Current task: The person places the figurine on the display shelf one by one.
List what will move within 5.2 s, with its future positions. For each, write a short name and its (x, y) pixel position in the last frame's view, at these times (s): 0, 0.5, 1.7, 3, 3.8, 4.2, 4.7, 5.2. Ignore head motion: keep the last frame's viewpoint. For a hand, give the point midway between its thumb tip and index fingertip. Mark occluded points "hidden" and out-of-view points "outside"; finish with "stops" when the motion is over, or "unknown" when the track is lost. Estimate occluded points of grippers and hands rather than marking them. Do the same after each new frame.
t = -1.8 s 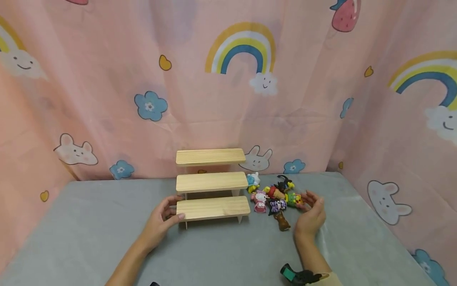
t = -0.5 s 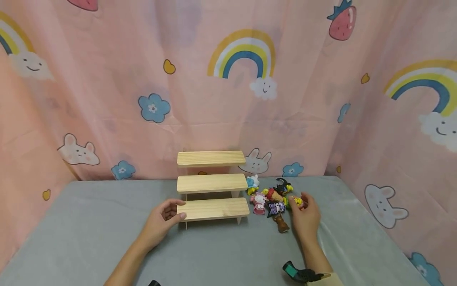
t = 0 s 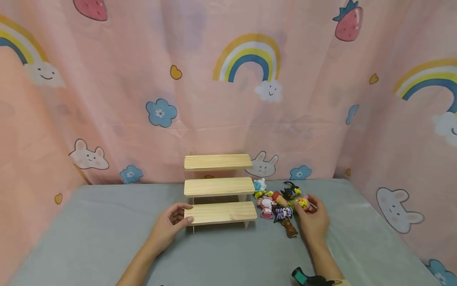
green and yellow duck figurine with pink hat: (301, 204) (298, 204) (298, 203) (219, 181) (204, 202) (202, 205) stops
right hand: (306, 198) (302, 197) (299, 197) (223, 178) (206, 198) (204, 202) (203, 202) (206, 199)

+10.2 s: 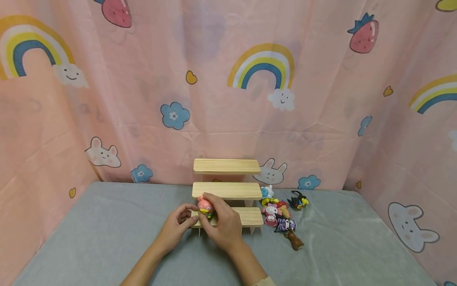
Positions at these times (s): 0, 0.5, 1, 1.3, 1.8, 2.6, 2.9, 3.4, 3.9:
right hand: (209, 204) (208, 202) (209, 204) (209, 204) (210, 204) (239, 190) (267, 184) (292, 193) (290, 201)

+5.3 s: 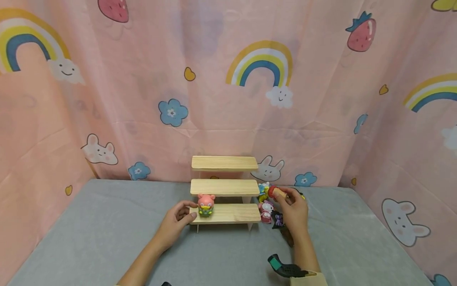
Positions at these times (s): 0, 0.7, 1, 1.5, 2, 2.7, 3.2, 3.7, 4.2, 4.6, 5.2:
yellow-headed alien figurine in red outfit: (275, 192) (267, 192) (266, 195) (265, 197) (266, 196) (267, 193) (264, 191) (249, 194) (239, 198) (231, 201) (227, 203)
right hand: (283, 189) (277, 192) (277, 187) (273, 194) (271, 189) (269, 187) (265, 186) (251, 190) (240, 196) (233, 200) (229, 200)

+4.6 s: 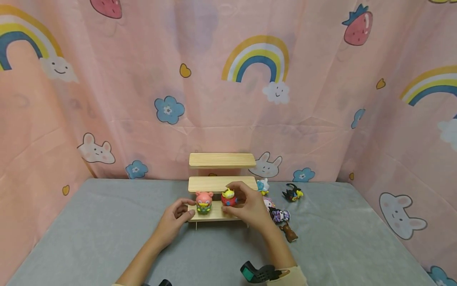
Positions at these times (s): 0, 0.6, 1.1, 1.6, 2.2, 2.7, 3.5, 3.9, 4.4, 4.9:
right hand: (231, 197) (227, 197) (226, 201) (228, 205) (227, 205) (226, 204) (230, 203) (246, 192) (277, 178) (274, 184)

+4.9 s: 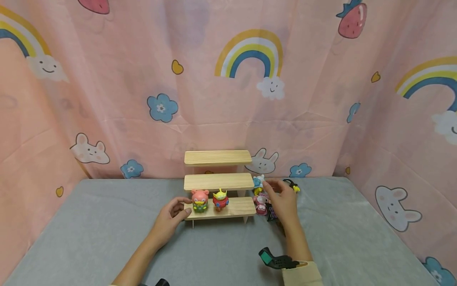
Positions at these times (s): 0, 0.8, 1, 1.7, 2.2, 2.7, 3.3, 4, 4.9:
right hand: (270, 181) (265, 193) (265, 195) (264, 195) (263, 195) (262, 195) (262, 194) stops

